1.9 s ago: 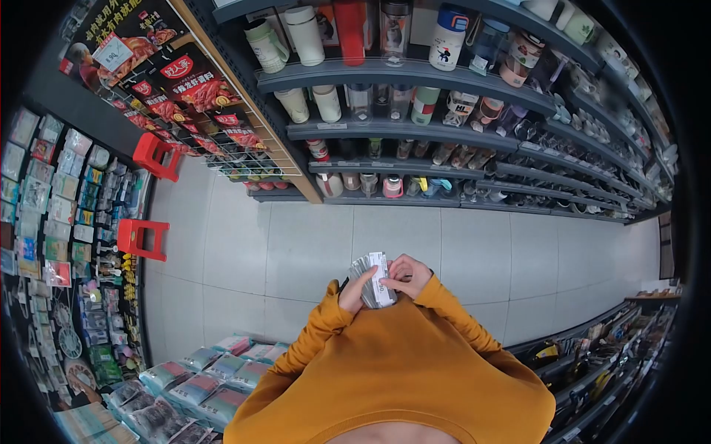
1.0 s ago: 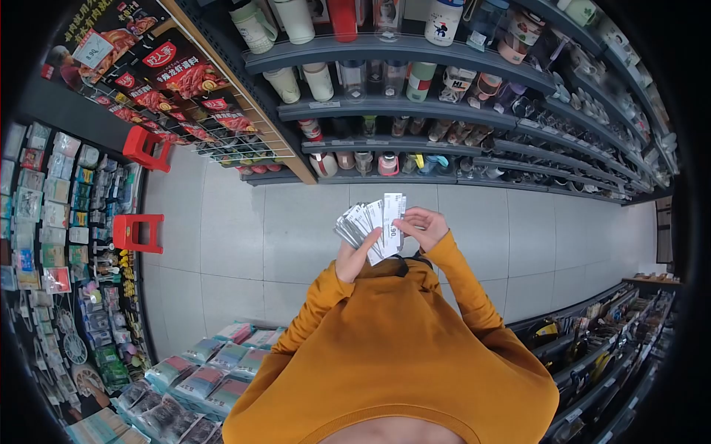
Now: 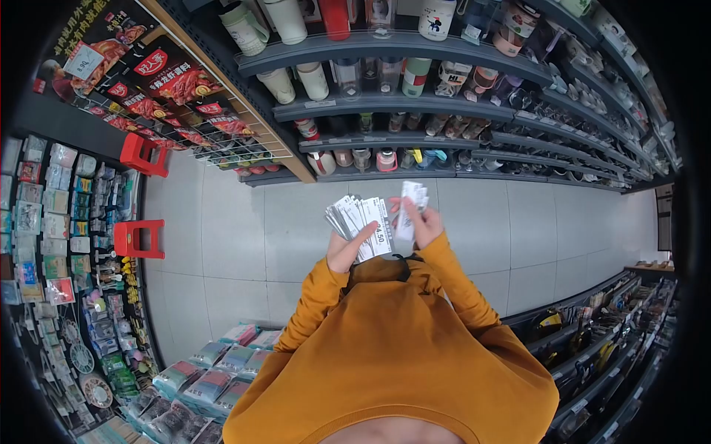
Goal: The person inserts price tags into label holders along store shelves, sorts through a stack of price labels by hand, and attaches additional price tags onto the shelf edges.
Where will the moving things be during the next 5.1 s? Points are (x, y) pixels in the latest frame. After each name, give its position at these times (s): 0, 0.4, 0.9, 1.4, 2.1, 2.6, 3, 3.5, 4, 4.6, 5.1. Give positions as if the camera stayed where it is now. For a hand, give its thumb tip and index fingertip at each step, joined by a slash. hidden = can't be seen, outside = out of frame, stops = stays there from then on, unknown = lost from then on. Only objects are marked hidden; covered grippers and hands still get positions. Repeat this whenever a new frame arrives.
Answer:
stack of white price labels: (370, 223) (372, 228) (385, 232) (430, 226) (530, 239) (540, 233) (538, 230) (545, 226) (538, 226) (536, 223) (542, 223)
left hand: (373, 226)/(370, 211) (373, 225)/(374, 213) (389, 235)/(388, 219) (441, 233)/(438, 219) (537, 248)/(532, 236) (547, 236)/(542, 226) (541, 231)/(535, 222) (543, 228)/(536, 221) (539, 225)/(533, 217) (541, 219)/(537, 215) (552, 223)/(546, 214)
right hand: (408, 202)/(396, 204) (389, 224)/(378, 225) (398, 225)/(395, 211) (460, 212)/(457, 209) (536, 230)/(525, 229) (545, 228)/(538, 225) (546, 227)/(538, 224) (570, 216)/(559, 209) (548, 226)/(541, 222) (552, 215)/(545, 211) (553, 211)/(538, 212)

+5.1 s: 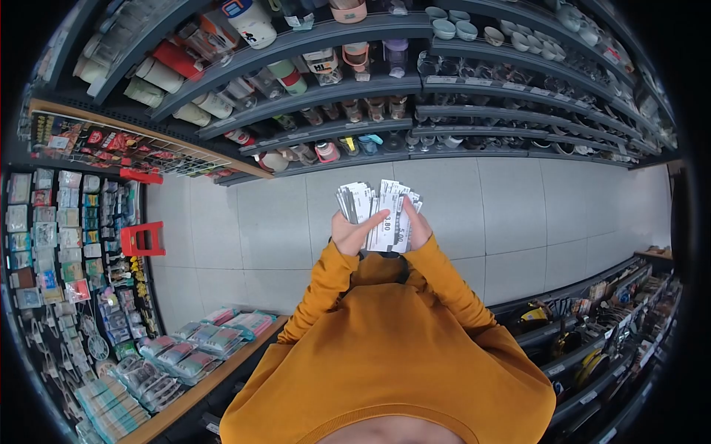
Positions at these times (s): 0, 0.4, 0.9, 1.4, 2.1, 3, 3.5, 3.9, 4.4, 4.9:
stack of white price labels: (380, 214) (386, 211) (378, 211) (386, 213) (385, 216) (383, 221) (391, 221) (397, 222) (402, 224) (393, 217)
left hand: (384, 215)/(381, 203) (384, 212)/(381, 202) (362, 202)/(368, 192) (382, 208)/(377, 200) (374, 211)/(371, 201) (371, 211)/(367, 204) (373, 214)/(373, 208) (374, 215)/(372, 208) (404, 221)/(397, 210) (374, 215)/(369, 204)
right hand: (403, 198)/(389, 200) (399, 203)/(393, 199) (414, 195)/(406, 185) (413, 197)/(401, 197) (396, 210)/(395, 204) (393, 221)/(392, 212) (402, 217)/(402, 208) (417, 214)/(416, 205) (412, 212)/(403, 207) (412, 203)/(413, 197)

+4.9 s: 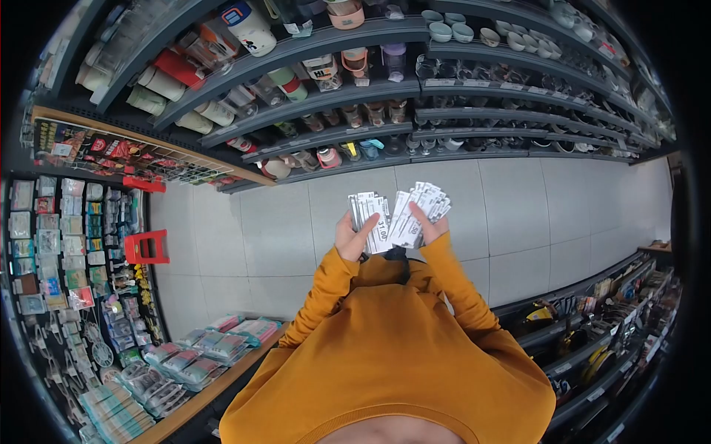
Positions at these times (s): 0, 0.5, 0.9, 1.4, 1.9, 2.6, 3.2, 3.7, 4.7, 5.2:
stack of white price labels: (396, 220) (358, 215) (301, 205) (270, 197) (287, 193) (455, 196) (515, 203) (544, 162) (604, 195) (620, 201)
left hand: (377, 218)/(371, 208) (343, 208)/(344, 201) (289, 198)/(288, 190) (255, 193)/(258, 188) (276, 184)/(275, 177) (458, 195)/(451, 182) (511, 194)/(509, 189) (536, 143)/(533, 146) (616, 190)/(609, 183) (619, 197)/(615, 194)
right hand: (413, 205)/(414, 199) (361, 212)/(362, 206) (306, 201)/(314, 191) (277, 193)/(287, 185) (308, 179)/(306, 180) (462, 185)/(456, 179) (524, 196)/(521, 193) (553, 160)/(552, 158) (601, 191)/(592, 188) (622, 195)/(616, 191)

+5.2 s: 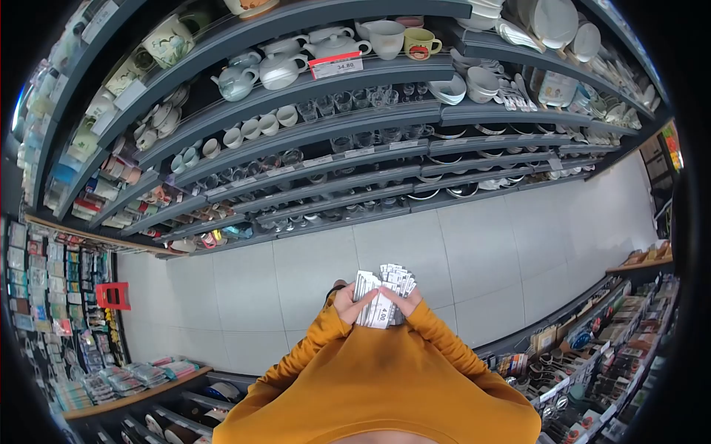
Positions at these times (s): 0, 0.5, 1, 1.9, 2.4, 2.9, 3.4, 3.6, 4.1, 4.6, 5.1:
stack of white price labels: (382, 296) (390, 284) (377, 286) (297, 288) (274, 295) (274, 301) (271, 312) (272, 314) (277, 313) (306, 319) (370, 321)
left hand: (373, 292)/(375, 286) (361, 280)/(359, 275) (363, 282)/(362, 274) (287, 284)/(288, 277) (259, 292)/(265, 286) (250, 304)/(256, 298) (252, 310)/(265, 309) (252, 309)/(265, 309) (262, 311)/(259, 302) (297, 319)/(299, 315) (354, 322)/(354, 317)
right hand: (383, 289)/(384, 280) (406, 269)/(403, 256) (381, 277)/(382, 271) (299, 271)/(302, 268) (271, 292)/(274, 282) (273, 289)/(277, 279) (265, 308)/(270, 299) (266, 312)/(271, 303) (281, 312)/(287, 300) (304, 318)/(308, 307) (373, 319)/(374, 308)

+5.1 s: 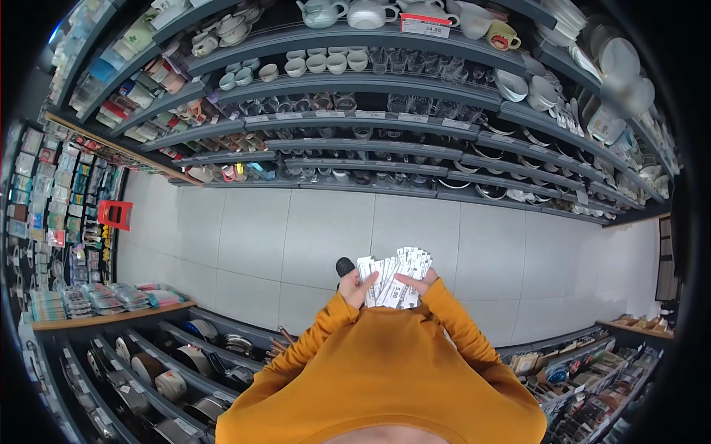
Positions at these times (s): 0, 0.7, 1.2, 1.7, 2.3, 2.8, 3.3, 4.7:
stack of white price labels: (392, 279) (422, 282) (428, 272) (431, 271) (432, 271) (431, 272) (432, 275) (425, 279)
left hand: (377, 275)/(377, 270) (393, 280)/(399, 276) (424, 270)/(420, 259) (412, 266)/(412, 257) (417, 266)/(414, 258) (409, 267)/(411, 262) (422, 268)/(420, 260) (406, 268)/(413, 268)
right hand: (397, 277)/(398, 267) (428, 276)/(427, 267) (432, 262)/(425, 257) (435, 266)/(434, 258) (437, 266)/(433, 259) (435, 272)/(433, 262) (439, 270)/(433, 263) (423, 280)/(426, 265)

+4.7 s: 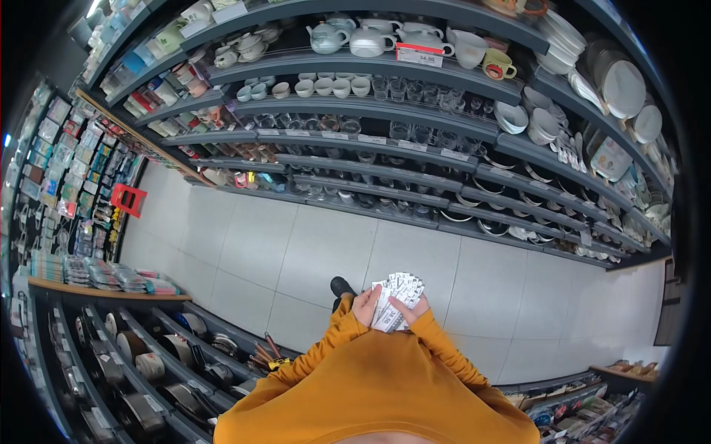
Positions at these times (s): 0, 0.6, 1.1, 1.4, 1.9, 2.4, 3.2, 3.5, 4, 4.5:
stack of white price labels: (396, 300) (401, 294) (402, 296) (394, 297) (391, 305) (389, 303) (397, 304) (406, 301) (405, 298) (398, 270)
left hand: (378, 287)/(387, 288) (396, 279)/(386, 263) (416, 295)/(403, 270) (397, 277)/(392, 270) (398, 286)/(392, 268) (401, 284)/(402, 272) (403, 290)/(413, 275) (410, 288)/(414, 272) (415, 288)/(418, 269) (396, 253)/(396, 238)
right hand: (392, 301)/(399, 287) (394, 299)/(412, 283) (391, 315)/(409, 293) (390, 316)/(404, 294) (388, 318)/(400, 308) (396, 313)/(400, 302) (403, 306)/(411, 308) (399, 310)/(416, 307) (399, 314)/(405, 311) (391, 288)/(406, 264)

